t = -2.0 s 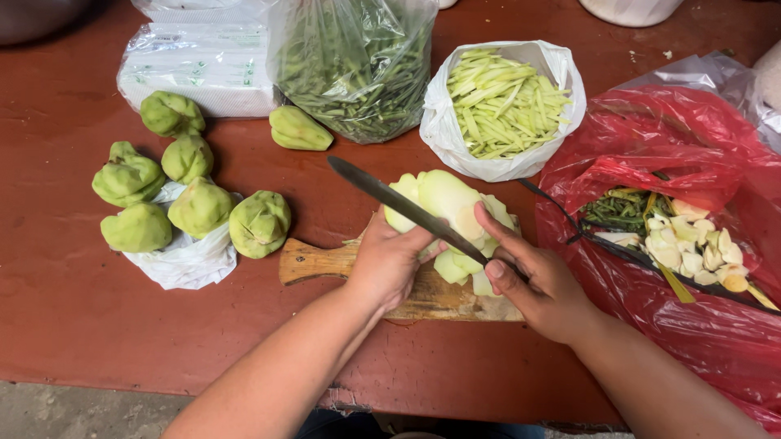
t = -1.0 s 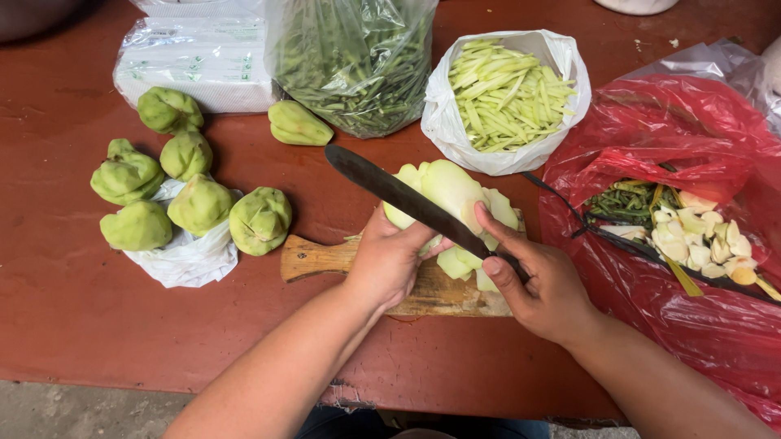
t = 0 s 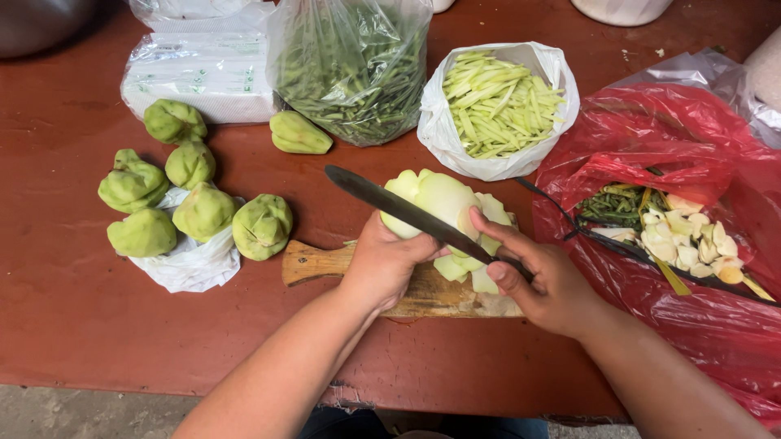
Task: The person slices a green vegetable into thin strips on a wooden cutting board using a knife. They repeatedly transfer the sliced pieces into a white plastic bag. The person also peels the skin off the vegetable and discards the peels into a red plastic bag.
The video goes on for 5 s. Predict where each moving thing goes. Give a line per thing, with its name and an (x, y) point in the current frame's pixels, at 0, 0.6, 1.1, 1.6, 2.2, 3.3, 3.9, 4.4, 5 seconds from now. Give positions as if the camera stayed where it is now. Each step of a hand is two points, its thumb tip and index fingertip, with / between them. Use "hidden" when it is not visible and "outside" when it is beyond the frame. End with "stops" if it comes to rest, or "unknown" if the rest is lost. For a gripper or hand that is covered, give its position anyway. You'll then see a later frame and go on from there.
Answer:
long knife with wooden handle: (442, 232) (452, 215) (441, 223) (438, 227) (419, 264) (418, 247) (420, 238) (422, 230) (427, 255)
sliced peeled chayote piece: (434, 205) (430, 205) (433, 204) (430, 203) (419, 217) stops
left hand: (441, 232)/(438, 199) (443, 227)/(442, 202) (440, 225)/(433, 200) (415, 212)/(424, 194) (367, 175)/(437, 190) (371, 191)/(412, 194) (371, 191)/(409, 196) (376, 195)/(419, 207) (386, 184)/(431, 203)
right hand: (487, 269)/(474, 217) (486, 258)/(477, 215) (478, 265)/(473, 214) (486, 270)/(468, 217) (466, 294)/(447, 241) (463, 285)/(452, 240) (465, 281)/(457, 227) (464, 276)/(457, 223) (481, 290)/(450, 240)

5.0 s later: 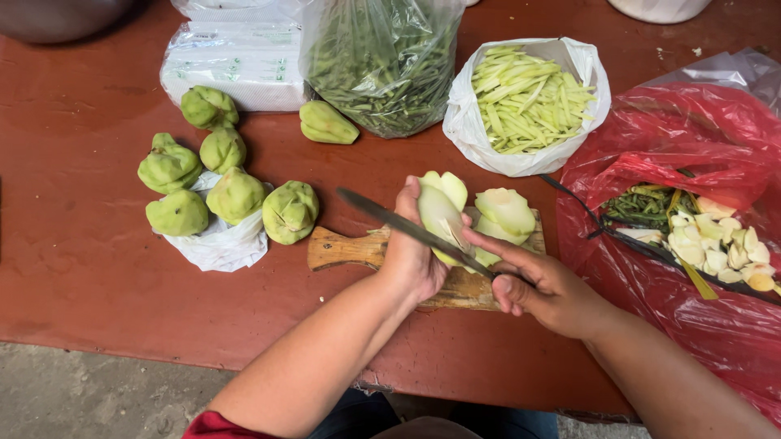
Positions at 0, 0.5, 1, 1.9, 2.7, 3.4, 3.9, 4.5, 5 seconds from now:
long knife with wooden handle: (447, 249) (448, 236) (446, 245) (458, 219) (466, 216) (479, 202) (452, 231) (511, 163) (581, 137)
sliced peeled chayote piece: (441, 215) (437, 214) (443, 214) (448, 225) (452, 223) (460, 218) (454, 220) (469, 218) (480, 214)
white chayote core piece: hidden hidden hidden hidden hidden (479, 223) (491, 210) (507, 194) (556, 158)
left hand: (408, 177)/(452, 197) (398, 181)/(441, 191) (403, 183)/(448, 195) (411, 200)/(453, 209) (416, 190)/(466, 203) (436, 196)/(457, 191) (411, 189)/(461, 202) (471, 225)/(472, 190) (482, 225)/(473, 195)
right hand: (499, 285)/(469, 235) (493, 278)/(469, 227) (497, 284)/(470, 230) (494, 269)/(486, 221) (504, 265)/(487, 227) (517, 249)/(494, 220) (494, 269)/(476, 220) (543, 227)/(515, 204) (592, 193)/(558, 179)

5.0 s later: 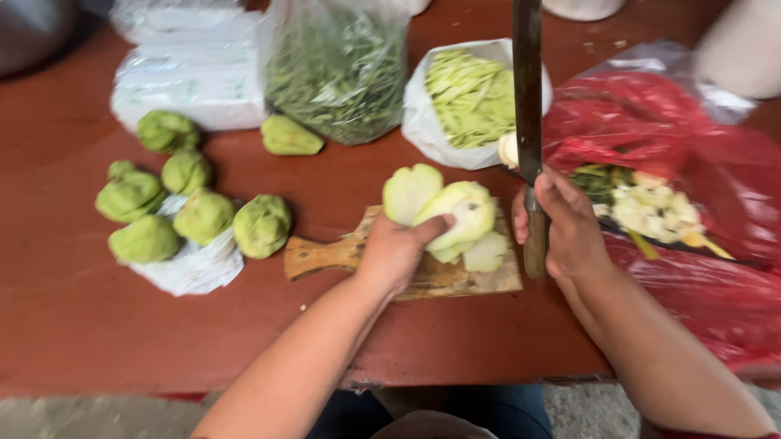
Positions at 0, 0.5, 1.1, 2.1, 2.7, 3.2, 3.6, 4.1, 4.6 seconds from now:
long knife with wooden handle: (528, 128) (661, 153) (653, 162) (472, 158) (540, 117) (519, 137) (425, 180) (421, 178) (415, 187)
sliced peeled chayote piece: (447, 209) (421, 222) (423, 198) (418, 239) (415, 247) (412, 257) stops
thick chayote slice: (470, 200) (470, 200) (470, 200) (468, 194) (468, 201) (442, 184) (438, 201) (424, 178) (428, 183)
white chayote core piece: (509, 150) (659, 164) hidden hidden hidden hidden hidden hidden hidden
left hand: (449, 219)/(438, 192) (425, 219)/(425, 186) (417, 192)/(426, 187) (425, 270)/(398, 211) (473, 231)/(451, 206) (445, 189)/(447, 168) (447, 209)/(441, 176) (436, 198)/(434, 167) (439, 206)/(432, 158)
right hand: (545, 178)/(514, 169) (668, 183)/(648, 176) (660, 185)/(656, 185) (478, 208)/(499, 161) (497, 185)/(515, 150) (478, 213)/(492, 176) (473, 228)/(464, 179) (468, 229)/(466, 173) (468, 231)/(463, 170)

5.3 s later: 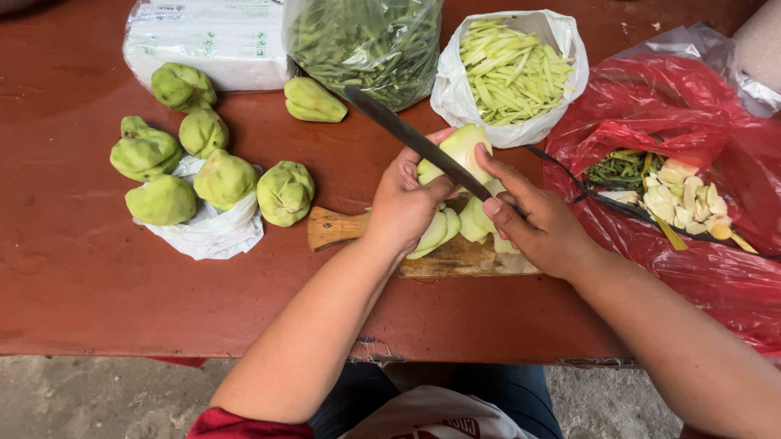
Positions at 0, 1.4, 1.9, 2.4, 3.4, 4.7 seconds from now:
long knife with wooden handle: (439, 159) hidden (451, 157) (451, 189) (458, 165) (616, 141)
thick chayote slice: (459, 155) (459, 155) (470, 143) (466, 173) (473, 151) (473, 173)
left hand: (455, 178)/(452, 133) (455, 165)/(451, 138) (457, 171)/(453, 137) (448, 153)/(461, 169) (458, 180)/(454, 161) (463, 192)/(461, 166)
right hand: (488, 208)/(482, 153) (496, 198)/(482, 159) (502, 211)/(491, 163) (494, 232)/(478, 191) (497, 217)/(491, 170) (619, 198)/(599, 197)

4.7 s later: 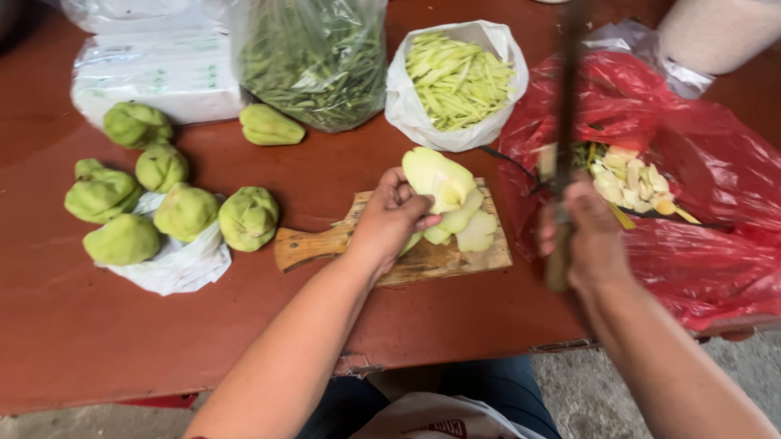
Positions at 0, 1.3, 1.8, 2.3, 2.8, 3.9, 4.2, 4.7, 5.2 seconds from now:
long knife with wooden handle: (565, 134) (426, 192) (422, 193) (424, 180) (443, 195) (430, 201) (462, 184) (621, 126) (687, 114)
thick chayote slice: (437, 178) (436, 171) (433, 169) (432, 170) (431, 191) (446, 199) (449, 203) (428, 177) (389, 182)
left hand: (430, 197)/(425, 173) (433, 204)/(426, 166) (431, 207)/(427, 175) (434, 200)/(432, 177) (419, 186)/(424, 172) (422, 189)/(435, 175) (436, 201)/(442, 177) (415, 181)/(417, 154) (369, 186)/(387, 146)
right hand: (575, 187)/(557, 188) (471, 233)/(455, 194) (463, 235)/(452, 195) (464, 226)/(451, 194) (484, 228)/(461, 202) (475, 233)/(458, 189) (483, 217)/(469, 183) (618, 161)/(606, 171) (685, 162)/(685, 149)

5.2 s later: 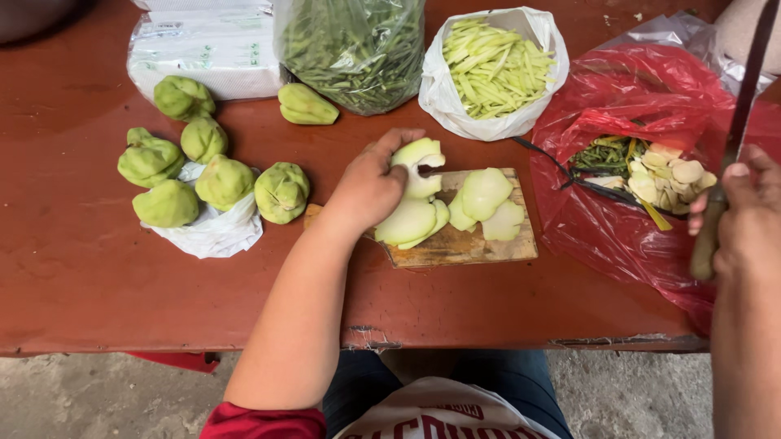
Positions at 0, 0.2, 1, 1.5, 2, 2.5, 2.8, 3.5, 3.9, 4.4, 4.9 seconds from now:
long knife with wooden handle: (741, 116) (674, 150) (582, 201) (582, 205) (579, 209) (577, 212) (578, 211) (564, 207) (558, 222) (496, 232) (540, 200)
sliced peeled chayote piece: (410, 222) (410, 222) (410, 222) (410, 222) (410, 222) (410, 222) (410, 222) (410, 222) (430, 228) (431, 213) (491, 187)
thick chayote slice: (417, 168) (437, 175) (492, 184) (456, 167) (479, 190) (499, 203) (506, 215) (495, 184) (490, 193) (490, 193) hidden
pile of thin chayote slices: (486, 204) (486, 204) (486, 204) (486, 204) (509, 218) (518, 219) (524, 230) (511, 197) (488, 214) stops
left hand: (397, 172)/(418, 132) (423, 178)/(440, 148) (483, 207)/(481, 156) (456, 175)/(462, 142) (457, 233)/(479, 166) (478, 242)/(502, 184) (497, 252)/(510, 193) (499, 214)/(472, 162) (425, 225)/(403, 167) (420, 237)/(405, 178) (505, 199)/(459, 155)
right hand: (733, 167)/(735, 153) (676, 200)/(670, 183) (590, 238)/(567, 219) (589, 239)/(565, 221) (587, 241)/(564, 223) (585, 243)/(564, 225) (585, 242)/(564, 223) (572, 239)/(550, 221) (570, 255)/(553, 235) (515, 270)/(504, 246) (541, 240)/(527, 219)

